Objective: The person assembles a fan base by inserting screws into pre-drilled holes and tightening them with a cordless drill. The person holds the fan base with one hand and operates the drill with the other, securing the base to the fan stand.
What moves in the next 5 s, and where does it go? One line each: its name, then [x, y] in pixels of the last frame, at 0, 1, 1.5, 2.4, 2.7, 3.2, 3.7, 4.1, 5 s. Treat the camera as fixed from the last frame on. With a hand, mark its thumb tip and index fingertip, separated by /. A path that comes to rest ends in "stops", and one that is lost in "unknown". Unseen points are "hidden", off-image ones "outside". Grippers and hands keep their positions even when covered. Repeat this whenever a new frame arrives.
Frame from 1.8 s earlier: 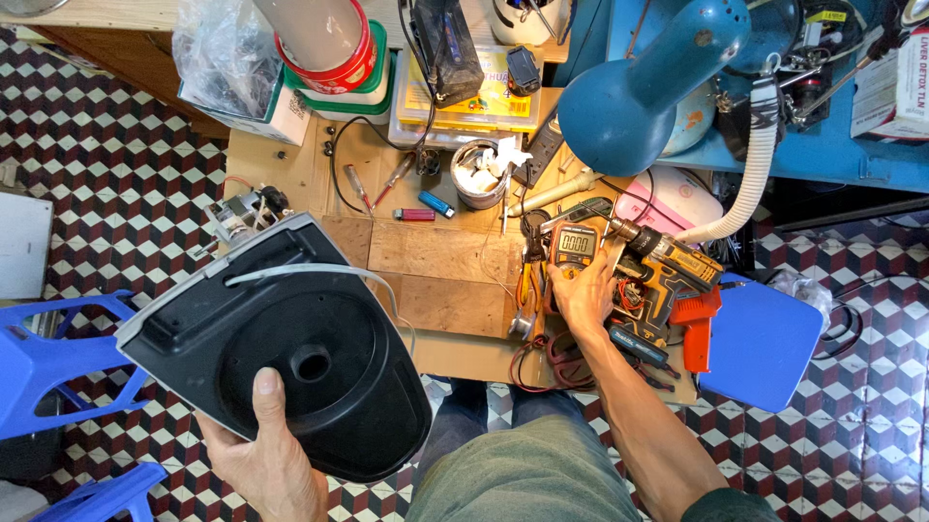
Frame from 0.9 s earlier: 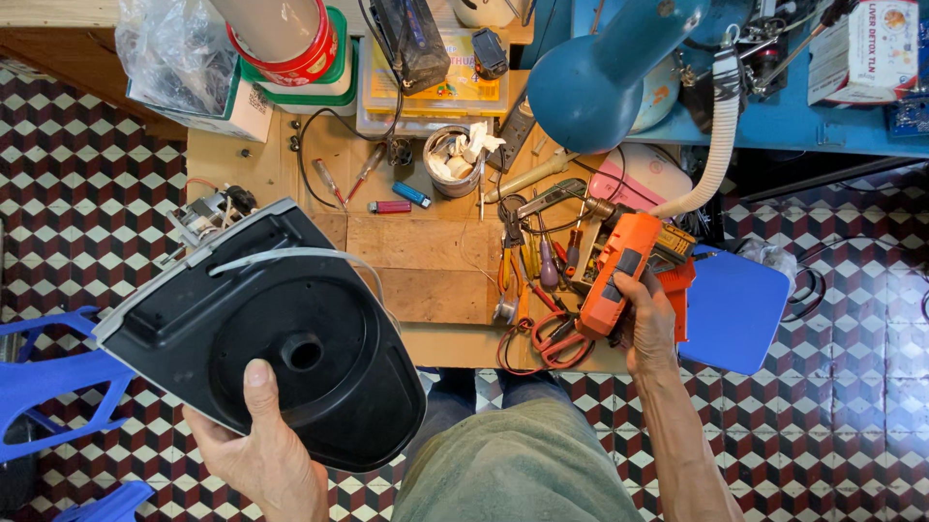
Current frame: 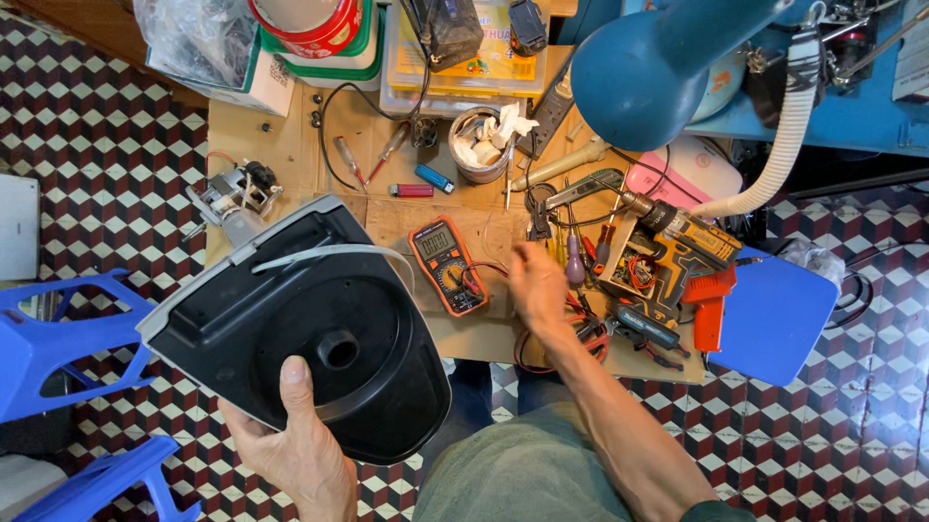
grey fan stand with black base: [300, 329] [311, 330] [319, 324] [328, 320] [329, 321] [333, 329] [337, 335] [337, 332] [380, 339]
left hand: [297, 366]/[254, 353] [307, 365]/[259, 356] [317, 357]/[275, 349] [323, 354]/[296, 359] [322, 356]/[297, 360] [329, 361]/[300, 362] [333, 370]/[301, 371] [329, 367]/[294, 363] [373, 374]/[346, 372]
right hand: [513, 253]/[515, 244] [514, 245]/[516, 241] [526, 235]/[516, 227] [533, 227]/[525, 233] [533, 223]/[526, 236] [494, 233]/[493, 233] [498, 201]/[493, 204] [529, 249]/[555, 244] [530, 247]/[546, 247]

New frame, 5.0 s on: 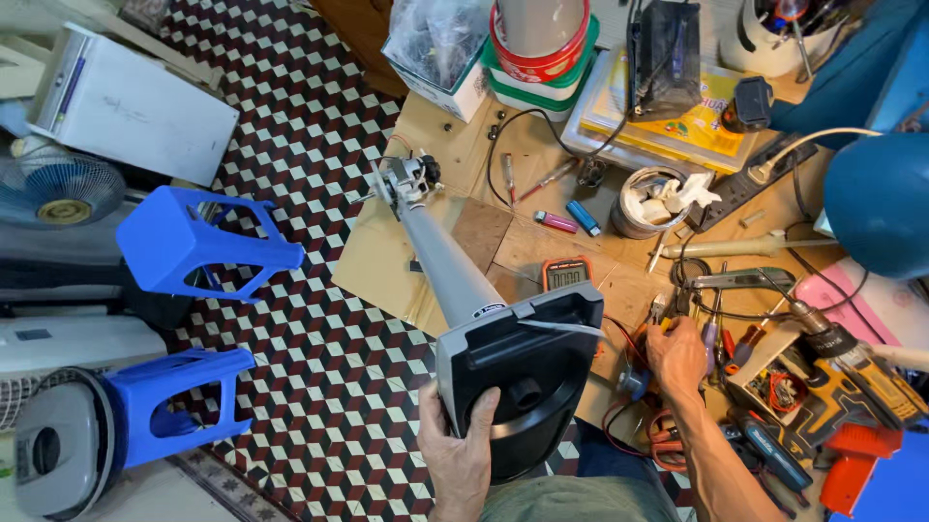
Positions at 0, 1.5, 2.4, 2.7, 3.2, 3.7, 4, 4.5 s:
grey fan stand with black base: [505, 362] [489, 368] [481, 367] [483, 366] [483, 365] [483, 339] [497, 340] [498, 340]
yellow-handled pliers: [674, 309] [602, 290] stops
spool of solder wire: [633, 383] [596, 404] [583, 398] stops
small silver screw: hidden hidden hidden hidden hidden [691, 290] [620, 324] [604, 317]
left hand: [490, 393]/[463, 378] [478, 408]/[449, 389] [466, 404]/[429, 379] [469, 397]/[434, 371] [471, 394]/[431, 368] [465, 355]/[439, 346] [471, 338]/[445, 323] [473, 335]/[447, 323]
right hand: [656, 325]/[672, 331] [620, 398]/[622, 399] [748, 301]/[744, 286] [731, 316]/[727, 308] [695, 309]/[694, 295] [698, 288]/[701, 286] [638, 338]/[634, 328] [645, 330]/[618, 318]

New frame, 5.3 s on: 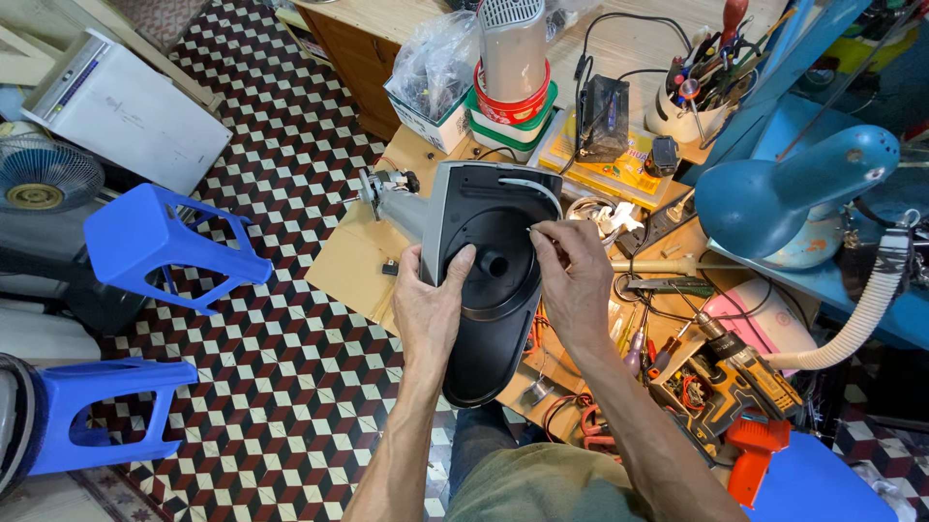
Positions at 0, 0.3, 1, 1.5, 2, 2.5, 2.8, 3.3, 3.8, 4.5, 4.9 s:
grey fan stand with black base: [483, 268] [485, 265] [481, 259] [486, 255] [476, 247] [470, 237] [469, 237] [468, 241] [470, 241] [478, 260] [481, 264]
small silver screw: [530, 229] [526, 229] [526, 227] [529, 233] [527, 218] [520, 216] [520, 217] [519, 218] [521, 212] hidden hidden
small silver screw: hidden hidden hidden hidden hidden hidden hidden hidden [625, 325] [485, 215] [483, 221]
left hand: [472, 251]/[438, 249] [472, 249]/[441, 250] [468, 242]/[440, 244] [478, 237]/[445, 234] [466, 232]/[438, 228] [461, 226]/[434, 218] [460, 226]/[433, 219] [459, 229]/[431, 224] [462, 220]/[435, 220] [478, 240]/[444, 239] [480, 244]/[449, 245]
right hand: [536, 237]/[536, 228] [528, 235]/[535, 225] [530, 238]/[533, 218] [534, 241]/[540, 218] [647, 331]/[641, 325] [629, 342]/[633, 344] [632, 349]/[632, 346] [614, 351]/[614, 342] [623, 323]/[618, 330] [488, 218]/[493, 212] [487, 222]/[492, 217]

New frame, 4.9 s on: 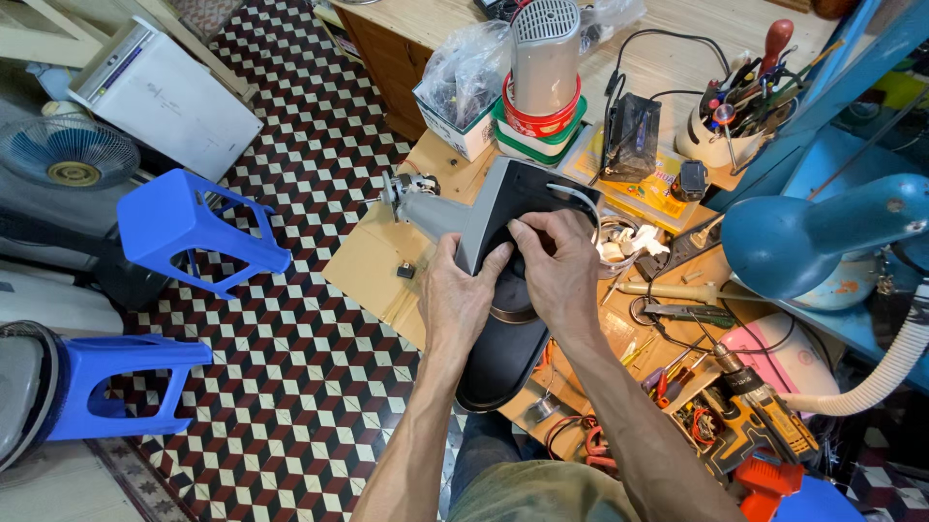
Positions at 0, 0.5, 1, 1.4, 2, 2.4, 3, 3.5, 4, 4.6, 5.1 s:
grey fan stand with black base: [505, 268] [506, 269] [510, 265] [522, 268] [517, 265] [516, 260] [530, 250] [523, 236] stops
small silver screw: hidden hidden hidden hidden hidden hidden [582, 230] [574, 216] [580, 208] stops
small silver screw: [511, 225] [507, 230] [515, 227] [521, 224] [531, 219] [533, 219] [526, 218] [514, 200] [523, 185] stops
small silver screw: hidden hidden hidden hidden hidden hidden hidden hidden [610, 307] [555, 263] [549, 264]
left hand: [507, 248]/[474, 246] [512, 246]/[477, 242] [514, 245]/[479, 243] [517, 241]/[478, 230] [519, 243]/[484, 238] [517, 243]/[485, 237] [528, 235]/[495, 233] [522, 217]/[492, 216] [522, 206]/[489, 205] [521, 204]/[486, 205] [517, 200]/[482, 191]
right hand: [516, 226]/[521, 222] [514, 235]/[521, 222] [516, 232]/[528, 223] [526, 233]/[536, 221] [530, 234]/[544, 216] [532, 229]/[544, 216] [658, 340]/[656, 337] [631, 356]/[637, 354] [618, 320]/[612, 308] [557, 265]/[563, 264] [550, 268]/[559, 270]

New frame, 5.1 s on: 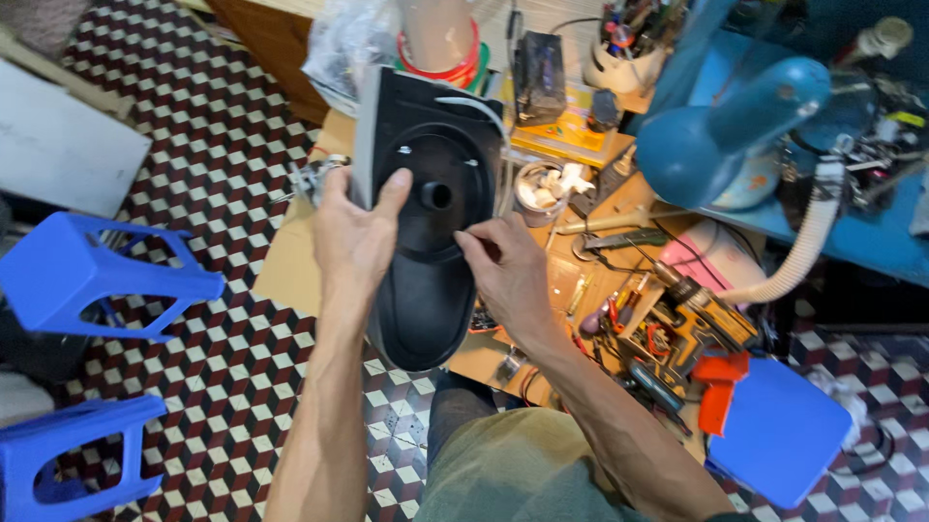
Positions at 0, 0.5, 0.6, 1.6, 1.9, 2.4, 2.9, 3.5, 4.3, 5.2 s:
grey fan stand with black base: [425, 207] [423, 209] [424, 211] [422, 212] [419, 212] [407, 195] [395, 195] [401, 190] [432, 209] [431, 211]
small silver screw: [472, 162] [478, 164] [478, 167] [470, 166] [465, 163] [461, 150] [452, 155] [458, 154] [486, 170] [489, 173]
small silver screw: [405, 149] [405, 152] [407, 155] [401, 155] [399, 154] [389, 135] [374, 142] [383, 138] [426, 152] [436, 153]
small silver screw: hidden hidden hidden hidden hidden hidden hidden hidden [477, 256] [418, 224]
left hand: [404, 174]/[368, 172] [408, 177]/[375, 183] [409, 179]/[376, 184] [403, 179]/[370, 187] [398, 176]/[368, 185] [400, 261]/[376, 258] [389, 262]/[362, 264] [392, 254]/[365, 255] [427, 274]/[387, 266] [434, 274]/[403, 266]
right hand: [460, 238]/[470, 237] [462, 237]/[477, 234] [458, 234]/[476, 235] [456, 237]/[467, 230] [472, 262]/[483, 229] [457, 285]/[447, 249] [587, 268]/[594, 260] [585, 275]/[589, 279] [492, 270]/[488, 259] [421, 225]/[436, 224]

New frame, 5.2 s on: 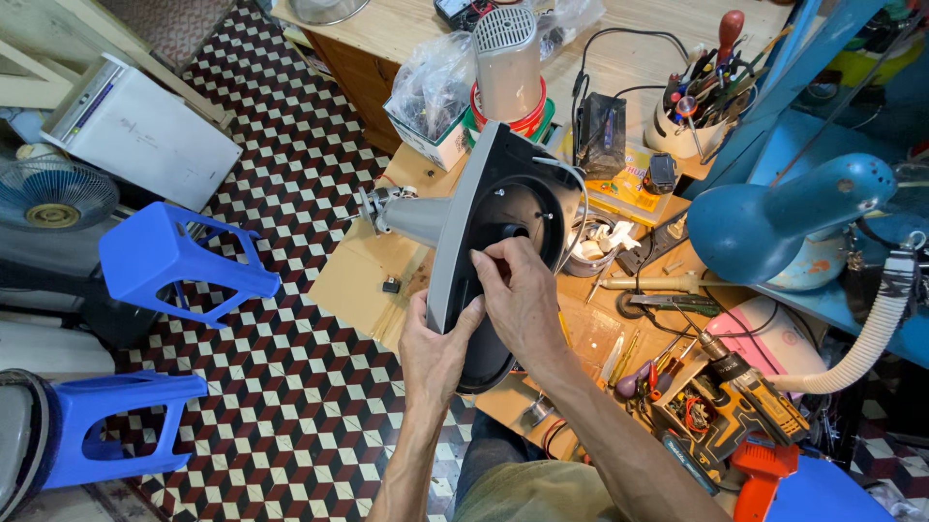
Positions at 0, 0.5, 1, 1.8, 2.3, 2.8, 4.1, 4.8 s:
grey fan stand with black base: [486, 244] [488, 245] [487, 242] [497, 231] [501, 235] [506, 226] [511, 236] [513, 236]
small silver screw: [546, 216] [544, 215] [544, 212] [550, 206] [554, 212] [554, 201] [561, 218] [565, 219]
small silver screw: [499, 191] [497, 191] [495, 189] [497, 180] [504, 188] [513, 177] [518, 189] [519, 190]
small metal bit: hidden hidden hidden hidden hidden hidden [635, 343] [588, 341]
left hand: [480, 302]/[451, 290] [480, 301]/[448, 291] [477, 299]/[446, 287] [476, 293]/[446, 283] [481, 295]/[452, 288] [489, 281]/[458, 276] [487, 289]/[458, 282] [490, 293]/[461, 285]
right hand: [476, 255]/[489, 256] [471, 245]/[488, 262] [473, 251]/[490, 265] [683, 355]/[681, 351] [660, 357]/[660, 357] [656, 356]/[661, 356] [645, 342]/[637, 344] [592, 346]/[589, 346]

